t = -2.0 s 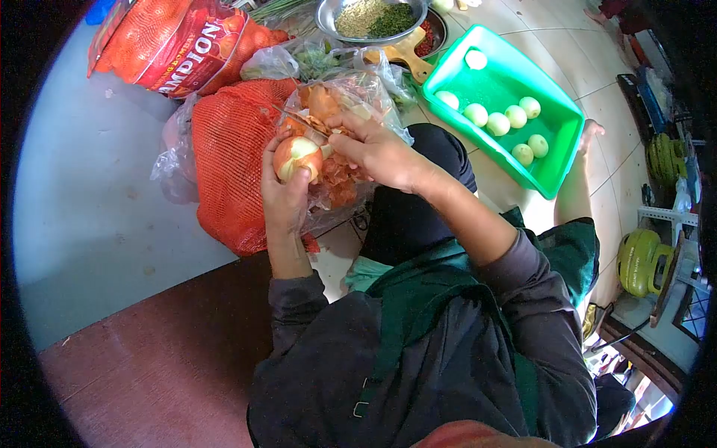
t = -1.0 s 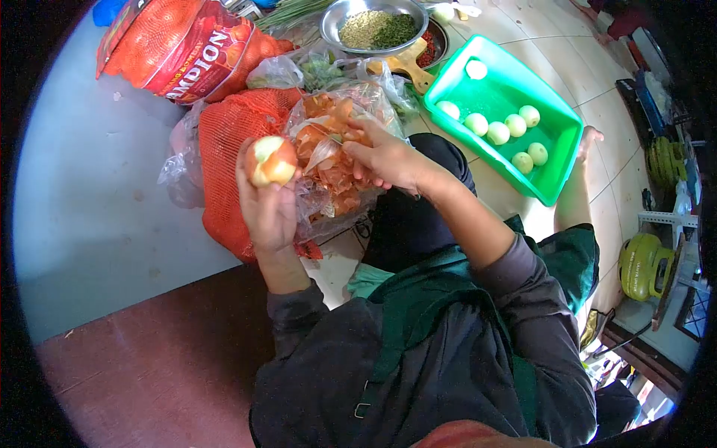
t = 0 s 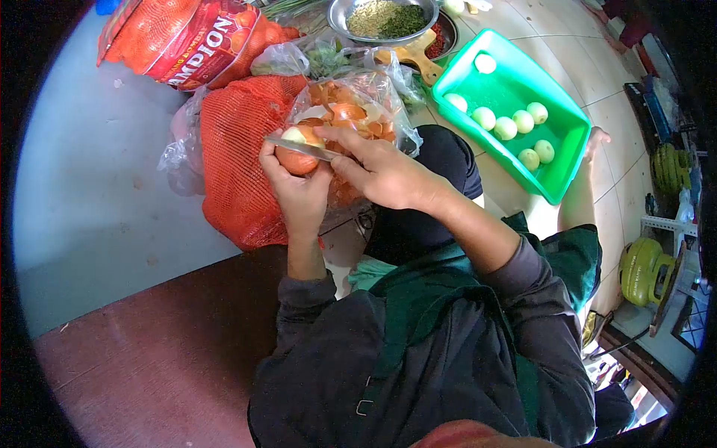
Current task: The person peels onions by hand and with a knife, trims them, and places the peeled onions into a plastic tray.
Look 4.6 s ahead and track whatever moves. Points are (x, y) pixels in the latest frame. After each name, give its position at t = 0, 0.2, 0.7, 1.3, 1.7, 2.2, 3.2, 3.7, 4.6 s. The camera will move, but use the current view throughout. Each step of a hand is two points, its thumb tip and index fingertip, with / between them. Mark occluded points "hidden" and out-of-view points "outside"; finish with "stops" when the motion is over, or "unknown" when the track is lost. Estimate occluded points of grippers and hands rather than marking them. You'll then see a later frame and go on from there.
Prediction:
onion: (299, 150) (299, 152) (303, 151) (300, 145) (304, 150) (286, 153) (310, 148) stops
small kitchen knife: (325, 155) (325, 154) (325, 132) (352, 120) (336, 140) (353, 115) (325, 152) (328, 140) (334, 151)
left hand: (328, 154)/(281, 133) (325, 156)/(279, 134) (334, 151)/(283, 133) (323, 155)/(279, 127) (323, 155)/(287, 130) (269, 167)/(281, 123) (335, 156)/(297, 125) (330, 155)/(301, 126) (345, 157)/(303, 124)
right hand: (337, 159)/(323, 135) (337, 162)/(323, 133) (342, 144)/(327, 123) (358, 130)/(348, 109) (346, 147)/(331, 128) (362, 125)/(354, 109) (337, 156)/(327, 127) (342, 150)/(328, 128) (348, 158)/(332, 127)

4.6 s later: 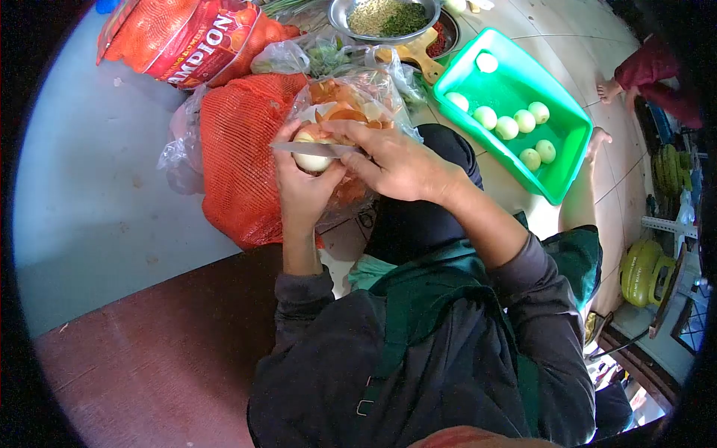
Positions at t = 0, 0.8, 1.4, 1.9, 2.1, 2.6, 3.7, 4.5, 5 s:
small kitchen knife: (334, 150) (339, 142) (337, 132) (343, 130) (352, 120) (341, 150) (341, 140) (347, 133) (358, 117)
left hand: (346, 156)/(303, 123) (344, 159)/(309, 129) (348, 155)/(312, 126) (352, 163)/(317, 127) (350, 163)/(312, 122) (343, 162)/(306, 127) (348, 158)/(314, 126) (342, 163)/(313, 128) (322, 162)/(279, 129)
right hand: (348, 157)/(333, 126) (354, 148)/(341, 130) (349, 142)/(336, 126) (357, 139)/(346, 121) (368, 129)/(358, 113) (351, 154)/(341, 127) (355, 150)/(343, 132) (362, 143)/(347, 123) (371, 127)/(362, 110)

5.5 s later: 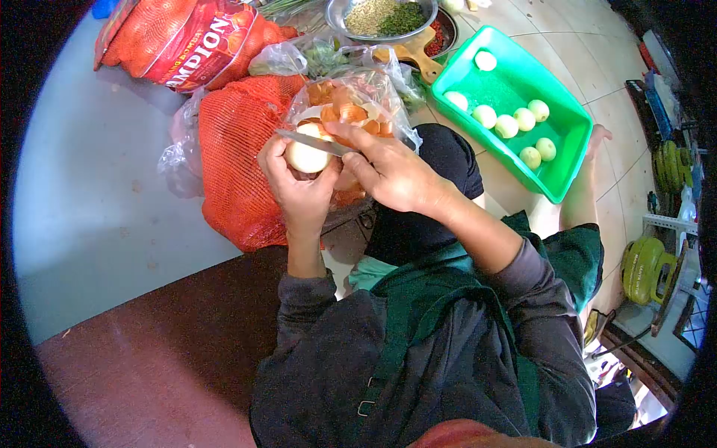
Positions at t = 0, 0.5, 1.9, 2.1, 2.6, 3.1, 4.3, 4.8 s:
onion: (309, 149) (312, 151) (306, 149) (308, 149) (275, 154) (273, 151) (512, 96) (512, 96)
small kitchen knife: (337, 149) (336, 142) (322, 145) (330, 130) (346, 124) (362, 116) (406, 106) (418, 116)
left hand: (337, 155)/(289, 135) (336, 153)/(293, 134) (336, 157)/(282, 131) (332, 160)/(281, 130) (243, 169)/(263, 136) (240, 161)/(267, 134) (368, 144)/(361, 113) (372, 142)/(368, 107)
right hand: (351, 157)/(337, 126) (347, 153)/(336, 126) (336, 157)/(319, 130) (347, 141)/(332, 122) (356, 133)/(346, 114) (351, 133)/(355, 119) (400, 120)/(404, 112) (414, 138)/(419, 121)

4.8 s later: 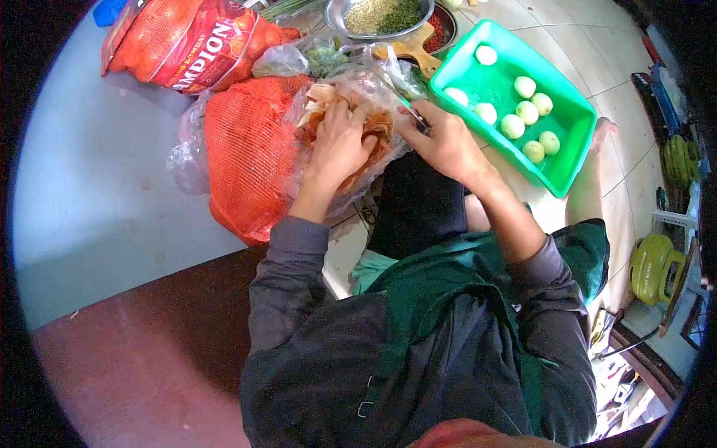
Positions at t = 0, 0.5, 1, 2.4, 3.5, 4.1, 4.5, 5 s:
small kitchen knife: (410, 110) (540, 142) (622, 196) (618, 201) (616, 194) (504, 129) (419, 146) (343, 160)
onion: hidden hidden hidden hidden hidden (261, 176) (333, 143) (309, 150)
orange mesh onion sack: (251, 156) (251, 156) (251, 156) (246, 142) (243, 137) (246, 155) stops
left hand: (369, 137)/(363, 103) (353, 110)/(356, 98) (342, 122)/(331, 108) (253, 141)/(247, 139) (249, 149)/(248, 148) (237, 172)/(263, 160) (291, 140)/(330, 123) (277, 149)/(302, 125)
right hand: (406, 131)/(412, 115) (524, 152)/(525, 134) (616, 198)/(622, 194) (614, 204)/(614, 199) (612, 197)/(614, 192) (507, 142)/(507, 127) (423, 166)/(410, 128) (356, 174)/(346, 132)

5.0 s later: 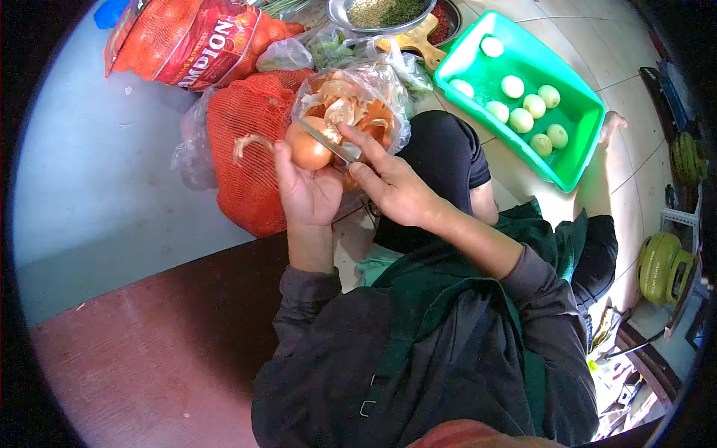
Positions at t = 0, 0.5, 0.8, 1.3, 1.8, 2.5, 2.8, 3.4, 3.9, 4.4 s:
small kitchen knife: (343, 153) (338, 151) (335, 142) (332, 142) (335, 137) (353, 121) (324, 158) (321, 155) (342, 123) (363, 116)
onion: (310, 143) (302, 150) (305, 150) (303, 149) (307, 152) (284, 153) (294, 147) (301, 145) (304, 151) (287, 152)
left hand: (277, 143)/(303, 119) (287, 151)/(301, 130) (296, 151)/(297, 130) (280, 151)/(305, 128) (271, 150)/(303, 124) (245, 150)/(289, 132) (257, 146)/(299, 126) (263, 146)/(299, 126) (266, 144)/(308, 126) (249, 156)/(289, 129)
right hand: (356, 167)/(346, 125) (342, 157)/(336, 122) (338, 148)/(335, 136) (332, 151)/(328, 139) (341, 144)/(337, 132) (354, 123)/(353, 105) (339, 170)/(326, 129) (333, 168)/(314, 133) (348, 131)/(340, 108) (362, 124)/(356, 106)

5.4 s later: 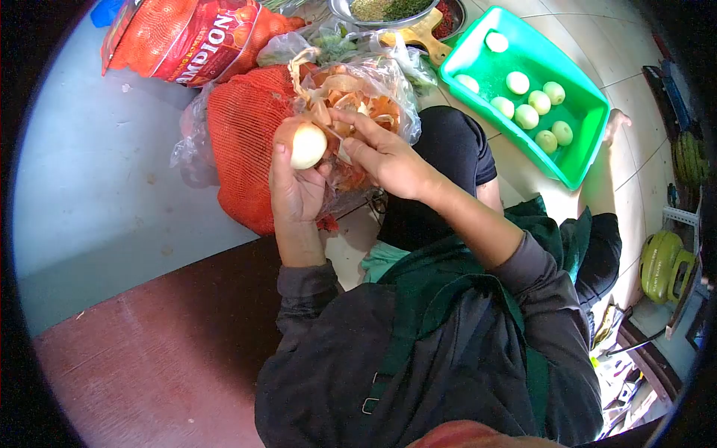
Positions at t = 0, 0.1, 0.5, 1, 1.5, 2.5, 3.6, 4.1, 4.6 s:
small kitchen knife: (339, 139) (335, 147) (348, 149) (349, 147) (335, 147) (343, 155) (321, 145) (337, 126) (352, 116)
onion: (300, 143) (300, 143) (301, 145) (302, 143) (302, 147) (305, 151) (292, 140) (293, 139) (278, 140)
left hand: (272, 144)/(296, 122) (269, 143)/(294, 124) (264, 141)/(299, 124) (291, 140)/(299, 123) (291, 141)/(300, 122) (316, 151)/(293, 127) (306, 151)/(271, 121) (298, 151)/(272, 119) (247, 159)/(263, 123)
right hand: (347, 143)/(337, 119) (346, 147)/(335, 122) (347, 142)/(329, 131) (350, 145)/(331, 132) (341, 153)/(327, 124) (331, 144)/(332, 143) (329, 151)/(322, 125) (340, 127)/(327, 110) (354, 118)/(345, 103)

